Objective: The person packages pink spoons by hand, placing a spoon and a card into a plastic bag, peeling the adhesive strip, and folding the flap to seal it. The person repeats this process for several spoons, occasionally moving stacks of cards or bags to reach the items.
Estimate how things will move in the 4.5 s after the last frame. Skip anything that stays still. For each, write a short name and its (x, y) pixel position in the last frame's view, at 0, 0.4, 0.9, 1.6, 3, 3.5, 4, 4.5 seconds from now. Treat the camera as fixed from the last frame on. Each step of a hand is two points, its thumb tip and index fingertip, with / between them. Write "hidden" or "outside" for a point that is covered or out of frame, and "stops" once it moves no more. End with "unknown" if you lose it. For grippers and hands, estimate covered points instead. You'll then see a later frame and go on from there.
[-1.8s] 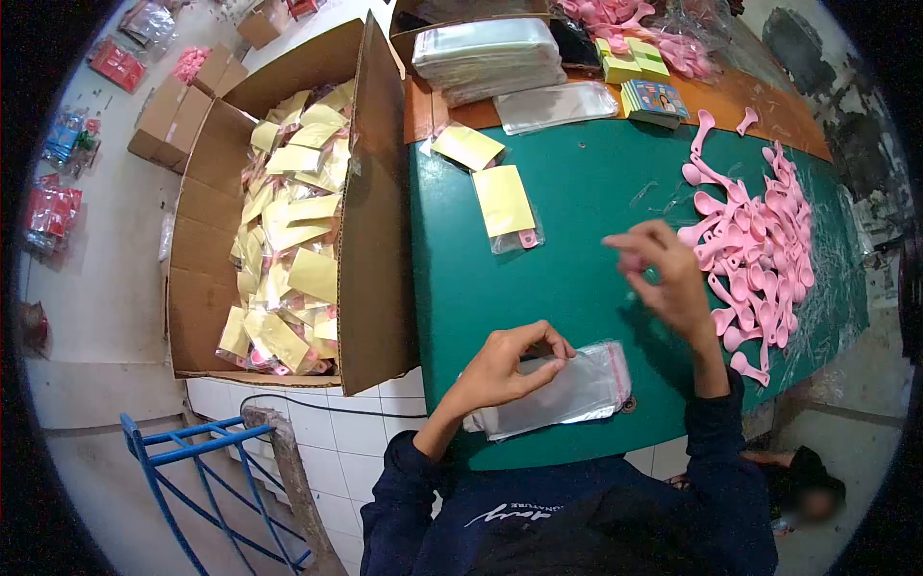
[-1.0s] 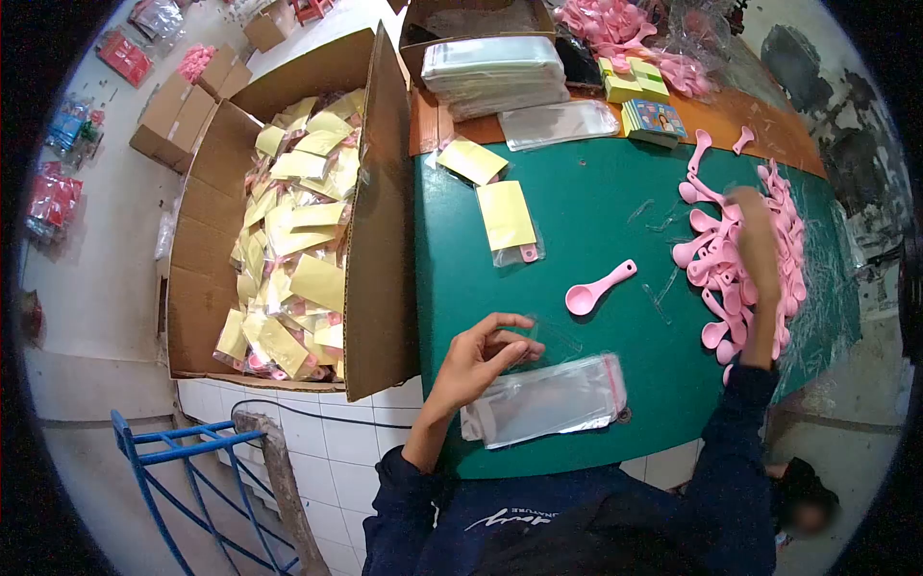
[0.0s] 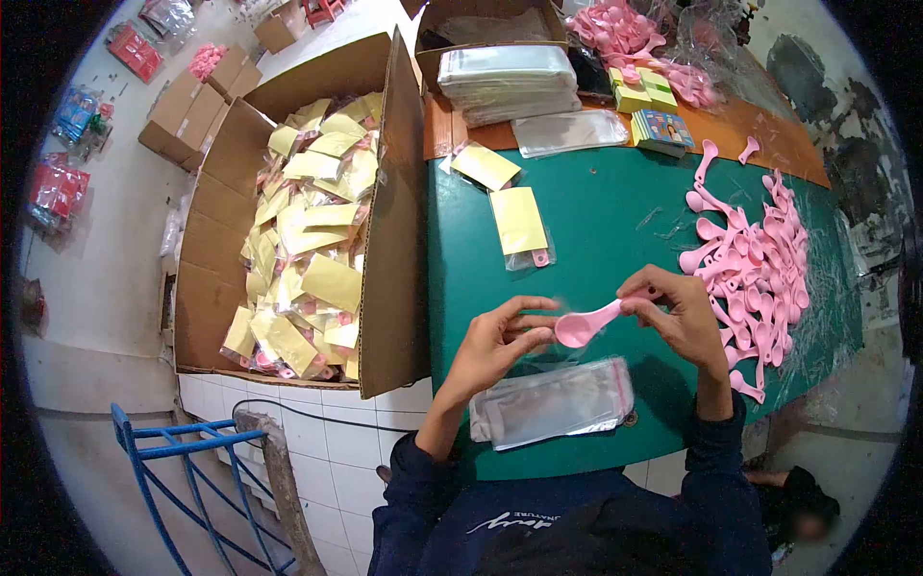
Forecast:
pink plastic spoon: (591, 321) (588, 318) (572, 302) (537, 338) (567, 349) (587, 317) (598, 254) (559, 282)
clear plastic bag: (565, 331) (579, 327) (565, 299) (551, 320) (566, 335) (584, 302) (605, 250) (545, 264)
picture card with yellow back: (665, 127) (665, 127) (665, 127) (665, 124) (572, 326) (577, 295) (598, 239) (546, 243)
left hand: (547, 330)/(551, 305) (555, 312)/(568, 298) (552, 298)/(572, 298) (523, 287)/(544, 286) (541, 347)/(543, 297) (544, 316)/(545, 276) (531, 279)/(532, 264) (520, 322)/(503, 284)
right hand: (624, 302)/(623, 296) (610, 300)/(610, 266) (600, 294)/(610, 271) (683, 126)/(690, 122) (607, 317)/(612, 308) (611, 298)/(633, 295) (617, 271)/(624, 264) (548, 334)/(547, 314)

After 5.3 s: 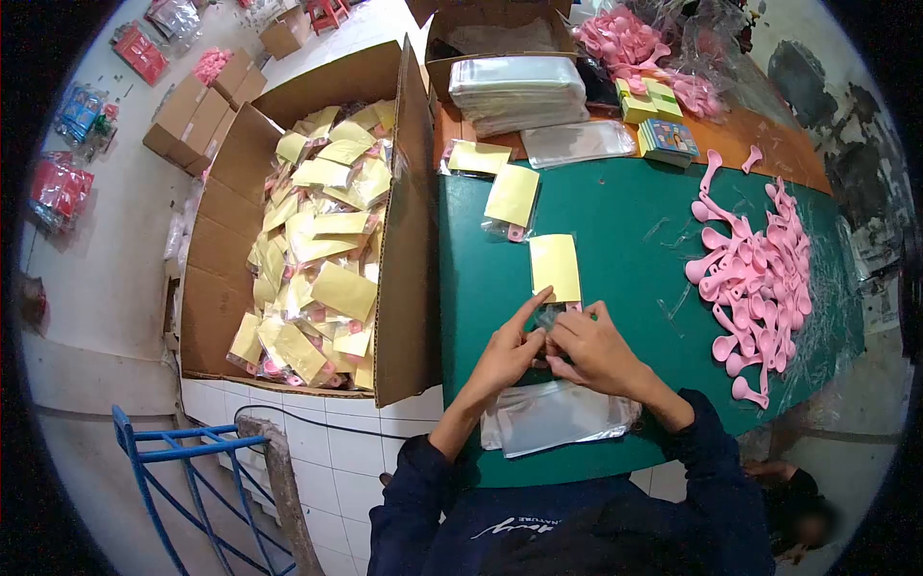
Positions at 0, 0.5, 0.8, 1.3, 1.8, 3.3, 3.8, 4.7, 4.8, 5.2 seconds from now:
pink plastic spoon: (573, 305) (571, 312) (580, 304) (583, 308) (577, 309) (545, 251) stops
clear plastic bag: (557, 282) (557, 294) (564, 287) (560, 282) (552, 283) (523, 226) stops
picture card with yellow back: (555, 268) (556, 275) (562, 268) (559, 274) (552, 274) (521, 217) stops
pink plastic spoon: hidden hidden hidden hidden hidden (613, 321) (605, 336) (561, 332) (552, 330) (544, 342)
clear plastic bag: hidden hidden hidden hidden (566, 407) (576, 350) (581, 348) (568, 319) (568, 307) (558, 319)
left hand: (542, 331)/(545, 293) (543, 333)/(564, 330) (545, 326)/(565, 322) (551, 331)/(543, 329) (544, 320)/(535, 308) (555, 340)/(544, 329) (566, 341)/(569, 321) (556, 281)/(582, 284) (547, 279)/(572, 279) (540, 289)/(565, 290)
right hand: (554, 360)/(558, 348) (748, 225)/(745, 214) (591, 340)/(589, 307) (589, 316)/(591, 313) (585, 305)/(583, 293) (625, 333)/(619, 311) (619, 328)/(617, 322) (625, 264)/(604, 253) (653, 172)/(647, 158) (685, 131)/(700, 136)

